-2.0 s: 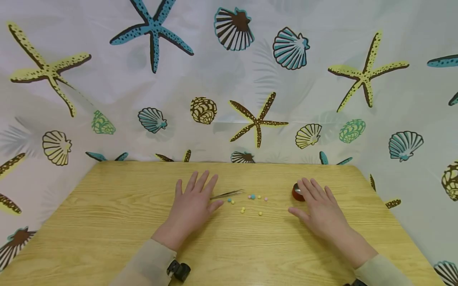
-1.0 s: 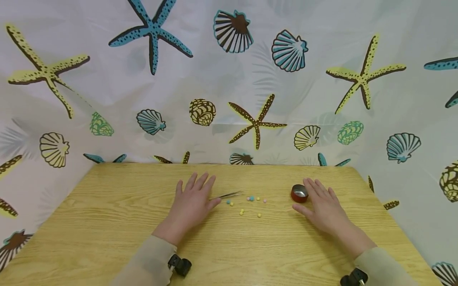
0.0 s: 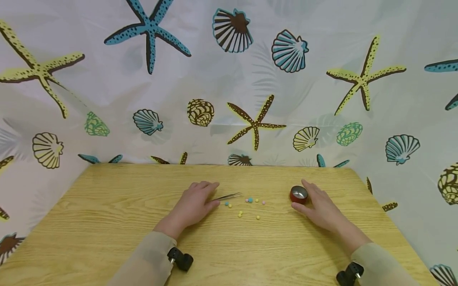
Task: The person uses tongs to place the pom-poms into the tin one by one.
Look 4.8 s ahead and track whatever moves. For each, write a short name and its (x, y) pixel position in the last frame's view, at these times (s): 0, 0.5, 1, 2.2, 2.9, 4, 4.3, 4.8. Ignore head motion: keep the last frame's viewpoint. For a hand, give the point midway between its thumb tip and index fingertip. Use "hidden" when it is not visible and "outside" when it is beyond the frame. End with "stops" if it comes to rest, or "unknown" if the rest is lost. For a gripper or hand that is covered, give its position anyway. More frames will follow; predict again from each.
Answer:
metal tweezers: (225, 197) (225, 197) (225, 197) (225, 196) (226, 196) (227, 196) (223, 194) (216, 194)
small round red tin: (298, 195) (298, 195) (300, 194) (296, 196) (280, 200) (278, 204) stops
right hand: (278, 187) (277, 186) (277, 186) (273, 191) (260, 194) (257, 198) stops

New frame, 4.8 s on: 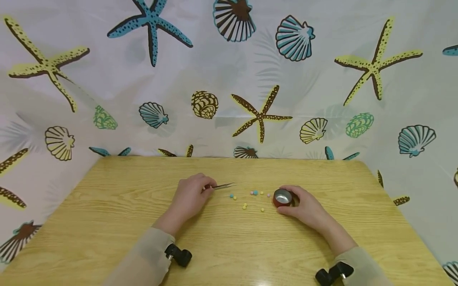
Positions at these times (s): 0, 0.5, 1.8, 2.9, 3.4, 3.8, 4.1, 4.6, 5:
metal tweezers: (220, 187) (217, 190) (216, 193) (245, 188) (261, 189) (265, 191) (264, 190) (243, 185) (223, 188)
small blue pom-pom: (232, 195) (232, 195) (232, 195) (262, 188) (277, 190) (280, 192) hidden hidden hidden
left hand: (205, 183) (202, 186) (201, 189) (228, 184) (241, 185) (244, 187) (244, 187) (223, 182) (209, 185)

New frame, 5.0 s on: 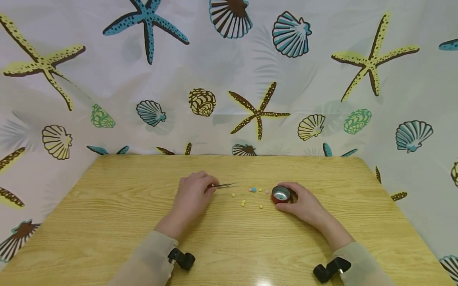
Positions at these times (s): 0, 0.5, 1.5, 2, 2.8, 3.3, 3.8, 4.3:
metal tweezers: (221, 186) (219, 191) (216, 192) (216, 192) (226, 184) (247, 184) (261, 187) (264, 188)
small yellow pom-pom: (233, 195) (233, 195) (233, 195) (230, 194) (241, 184) (263, 183) (277, 187) hidden
left hand: (207, 183) (204, 187) (202, 188) (201, 189) (209, 182) (229, 181) (241, 183) (243, 184)

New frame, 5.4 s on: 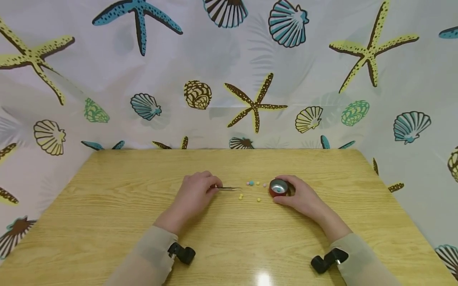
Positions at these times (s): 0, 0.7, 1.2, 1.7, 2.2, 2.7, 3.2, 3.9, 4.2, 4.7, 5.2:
metal tweezers: (225, 188) (224, 189) (225, 191) (225, 191) (226, 183) (246, 179) (260, 182) (258, 184) (256, 184) (246, 182) (224, 189)
small yellow pom-pom: (241, 195) (241, 195) (241, 195) (240, 193) (242, 181) (262, 179) (276, 182) hidden hidden hidden hidden
left hand: (210, 184) (208, 186) (208, 187) (208, 187) (209, 180) (226, 177) (239, 178) (238, 181) (237, 180) (228, 179) (208, 185)

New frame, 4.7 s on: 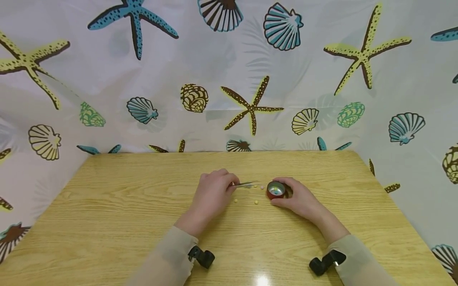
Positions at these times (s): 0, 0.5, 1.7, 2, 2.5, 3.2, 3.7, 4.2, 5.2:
metal tweezers: (243, 184) (222, 192) (219, 197) (219, 195) (233, 183) (253, 182) (258, 186) (257, 187) (241, 190)
small yellow pom-pom: (236, 200) (236, 200) (234, 199) (234, 196) (249, 182) (269, 180) (273, 186) hidden hidden
left hand: (225, 182) (206, 188) (202, 193) (202, 191) (216, 180) (233, 179) (237, 183) (237, 183) (224, 186)

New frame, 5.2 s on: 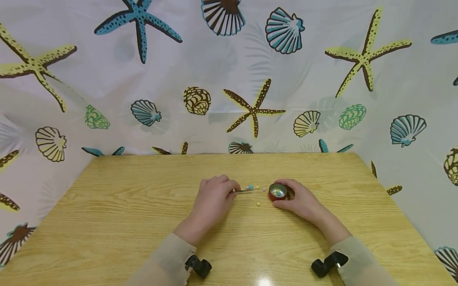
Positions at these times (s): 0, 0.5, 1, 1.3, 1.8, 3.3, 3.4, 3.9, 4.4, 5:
metal tweezers: (243, 191) (244, 197) (243, 201) (243, 202) (242, 202) (258, 186) (259, 186) (259, 188) (256, 186) (237, 183)
small yellow pom-pom: (258, 204) (258, 204) (258, 204) (258, 204) (258, 203) (272, 184) (274, 185) hidden hidden hidden
left hand: (226, 188) (226, 192) (225, 195) (224, 196) (224, 196) (240, 182) (240, 182) (240, 184) (238, 183) (220, 181)

